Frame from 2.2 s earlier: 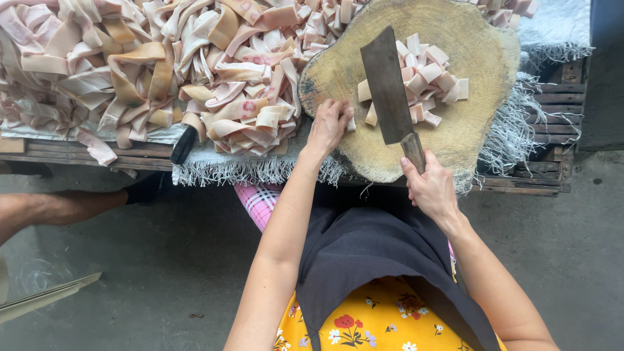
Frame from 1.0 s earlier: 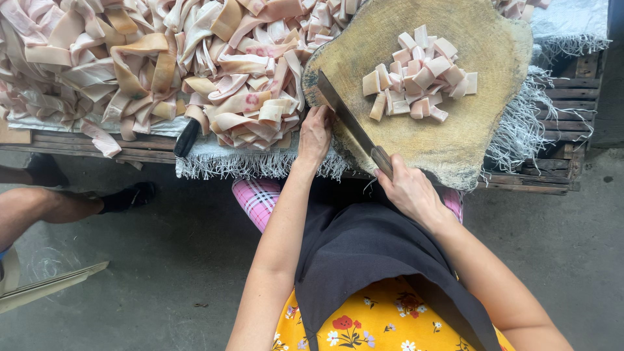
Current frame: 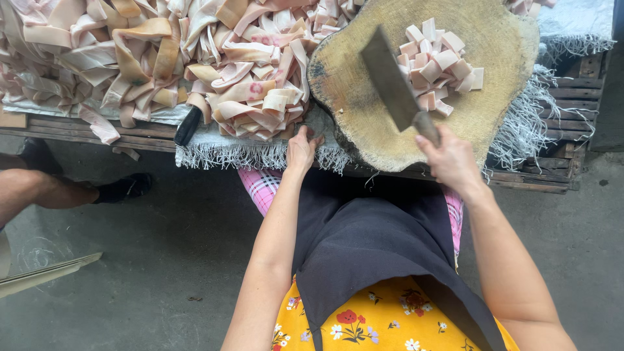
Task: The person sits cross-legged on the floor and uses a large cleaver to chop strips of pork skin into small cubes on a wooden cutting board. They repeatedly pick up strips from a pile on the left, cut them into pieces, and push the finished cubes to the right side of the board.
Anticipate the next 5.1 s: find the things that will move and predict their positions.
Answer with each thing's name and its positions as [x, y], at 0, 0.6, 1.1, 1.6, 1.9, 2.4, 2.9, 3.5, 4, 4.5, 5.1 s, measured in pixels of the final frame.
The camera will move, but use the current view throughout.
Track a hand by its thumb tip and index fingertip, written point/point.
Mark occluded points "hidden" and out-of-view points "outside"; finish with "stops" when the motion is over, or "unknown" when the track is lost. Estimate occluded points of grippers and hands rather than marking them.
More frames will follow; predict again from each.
large cleaver with wooden handle: [396, 88] [373, 89] [428, 83] [421, 84] [424, 84] [422, 45] [396, 56] [396, 47] [384, 57] [372, 65] [374, 96]
heap of pork skin cubes: [435, 68] [426, 69] [457, 58] stops
pale pork skin strip: hidden hidden [254, 75] [349, 109] [360, 89] [358, 86] [354, 90] [361, 88] [360, 90] [358, 91] hidden
pale pork skin strip: hidden hidden hidden [350, 122] [352, 124] [352, 124] [352, 124] [352, 124] [352, 124] [352, 124] [321, 129]
left hand: [317, 138]/[310, 133] [271, 109]/[270, 93] [257, 75]/[252, 63] [332, 106]/[326, 97] [354, 88]/[355, 81] [335, 95]/[332, 85] [331, 97]/[334, 89] [341, 94]/[343, 90] [344, 90]/[348, 88] [345, 92]/[350, 83] [312, 125]/[314, 121]
right hand: [416, 137]/[428, 134] [399, 143]/[413, 135] [443, 135]/[458, 133] [434, 138]/[452, 133] [434, 139]/[452, 133] [431, 125]/[444, 118] [413, 113]/[426, 106] [410, 106]/[424, 98] [404, 111]/[419, 105] [395, 116]/[407, 117] [398, 147]/[411, 146]

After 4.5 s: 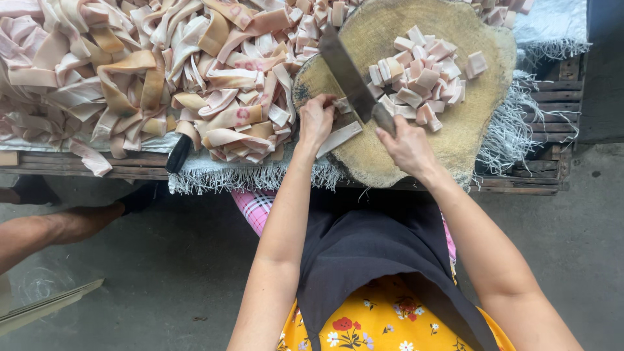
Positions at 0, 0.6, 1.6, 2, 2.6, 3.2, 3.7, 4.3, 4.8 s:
large cleaver with wooden handle: [353, 81] [357, 111] [368, 93] [374, 65] [347, 92] [341, 103] [356, 106] [412, 106] [410, 104]
heap of pork skin cubes: [422, 75] [422, 75] [422, 75] [422, 75] [422, 75] [422, 75] [422, 75] [436, 73] [432, 75]
pale pork skin strip: [339, 137] [306, 148] [352, 118] [352, 115] [347, 117] [342, 122] [339, 122] hidden hidden
wide pinkish-white pork skin strip: hidden hidden hidden hidden hidden hidden [285, 85] [278, 90] [350, 115]
left hand: [329, 107]/[334, 97] [298, 143]/[300, 139] [329, 122]/[327, 120] [331, 119]/[330, 118] [332, 118]/[331, 118] [334, 118]/[330, 115] [276, 108]/[275, 103] [271, 81]/[271, 84] [324, 103]/[323, 90]
right hand: [379, 129]/[391, 129] [383, 160]/[396, 158] [387, 141]/[403, 134] [387, 136]/[401, 129] [373, 145]/[387, 142] [364, 150]/[380, 145] [390, 169]/[399, 162] [428, 162]/[445, 156] [428, 158]/[442, 155]

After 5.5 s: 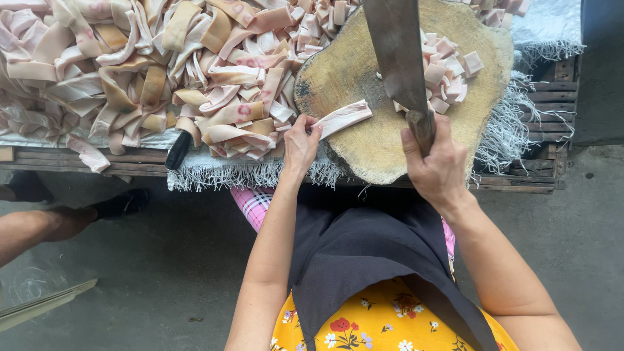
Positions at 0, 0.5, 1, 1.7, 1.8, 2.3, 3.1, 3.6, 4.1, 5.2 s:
large cleaver with wooden handle: [402, 57] [371, 56] [398, 52] [407, 45] [356, 71] [401, 47] [343, 100] [353, 95] [417, 81] [410, 48]
left hand: [319, 124]/[314, 121] [323, 123]/[318, 120] [319, 120]/[315, 117] [322, 118]/[317, 115] [323, 118]/[318, 115] [331, 114]/[327, 111] [333, 114]/[331, 112] [269, 120]/[267, 114] [254, 116]/[249, 102] [314, 118]/[309, 113]
right hand: [407, 135]/[422, 124] [390, 129]/[409, 111] [404, 127]/[416, 117] [400, 121]/[412, 117] [377, 136]/[391, 127] [397, 123]/[407, 118] [368, 145]/[383, 138] [382, 158]/[394, 149] [424, 138]/[436, 140] [413, 122]/[426, 116]

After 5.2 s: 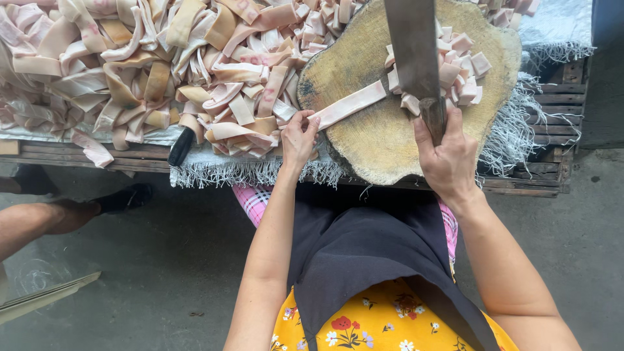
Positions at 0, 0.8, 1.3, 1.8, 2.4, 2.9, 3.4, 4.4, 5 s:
large cleaver with wooden handle: [416, 51] [371, 84] [364, 84] [364, 66] [352, 99] [347, 73] [369, 71] [410, 92] [367, 93]
pink and white pork skin strip: [273, 90] [273, 90] [273, 90] [273, 90] [273, 90] [273, 90] [273, 90] [357, 101] [350, 115]
left hand: [317, 119]/[312, 114] [317, 118]/[313, 113] [325, 118]/[322, 113] [329, 116]/[327, 113] [331, 115]/[328, 110] [321, 109]/[322, 104] [300, 112]/[296, 102] [332, 102]/[334, 99] [324, 125]/[319, 122]
right hand: [417, 125]/[431, 119] [390, 132]/[405, 128] [383, 132]/[397, 126] [379, 134]/[393, 130] [374, 146]/[389, 144] [373, 144]/[387, 139] [387, 144]/[400, 137] [422, 145]/[438, 137] [386, 140]/[403, 134]

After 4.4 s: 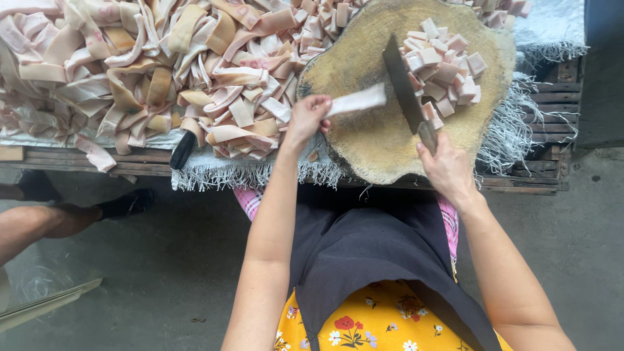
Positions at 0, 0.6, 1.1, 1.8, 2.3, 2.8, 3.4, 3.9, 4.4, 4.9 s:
large cleaver with wooden handle: [407, 92] [365, 94] [362, 69] [352, 98] [341, 103] [341, 113] [411, 88] [407, 92] [409, 89] [406, 83]
pink and white pork skin strip: [355, 101] [348, 116] [349, 114] [349, 115] [343, 122] [333, 123] hidden hidden hidden hidden
narrow pale pork skin strip: hidden hidden hidden hidden hidden hidden hidden hidden [278, 121] [345, 110]
left hand: [330, 103]/[332, 100] [323, 126]/[318, 123] [329, 119]/[326, 118] [332, 121]/[330, 119] [334, 120]/[329, 117] [257, 118]/[250, 112] [264, 101]/[261, 99] [286, 106]/[273, 105] [279, 119]/[273, 109] [328, 118]/[322, 115]
right hand: [420, 144]/[436, 136] [384, 140]/[401, 133] [382, 135]/[396, 125] [376, 146]/[391, 144] [364, 150]/[380, 145] [374, 166]/[386, 160] [423, 141]/[440, 133] [417, 145]/[437, 136] [419, 145]/[439, 138] [417, 139]/[431, 130]

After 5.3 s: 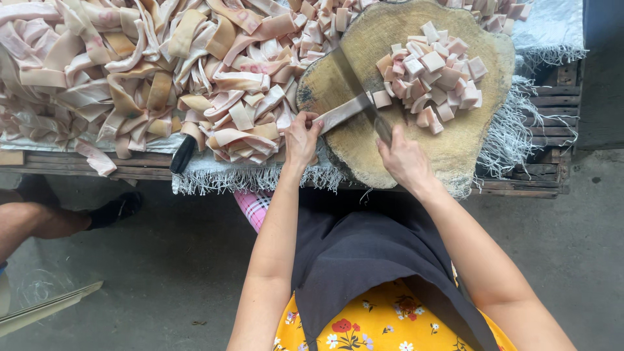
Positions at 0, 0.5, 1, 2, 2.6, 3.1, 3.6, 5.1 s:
large cleaver with wooden handle: [358, 90] [372, 58] [382, 53] [335, 102] [343, 120] [406, 100] [407, 98] [375, 62]
thick pink pork skin strip: hidden hidden hidden [243, 135] [243, 135] [234, 133] [352, 117] [336, 119]
left hand: [320, 123]/[315, 118] [325, 122]/[322, 119] [329, 118]/[326, 116] [335, 119]/[330, 110] [245, 145]/[239, 145] [229, 130]/[226, 120] [309, 119]/[308, 103] [320, 125]/[316, 121]
right hand: [379, 135]/[395, 129] [381, 130]/[395, 127] [385, 126]/[399, 122] [363, 149]/[378, 144] [370, 166]/[384, 159] [419, 151]/[436, 151] [418, 151]/[435, 148] [382, 132]/[396, 130]

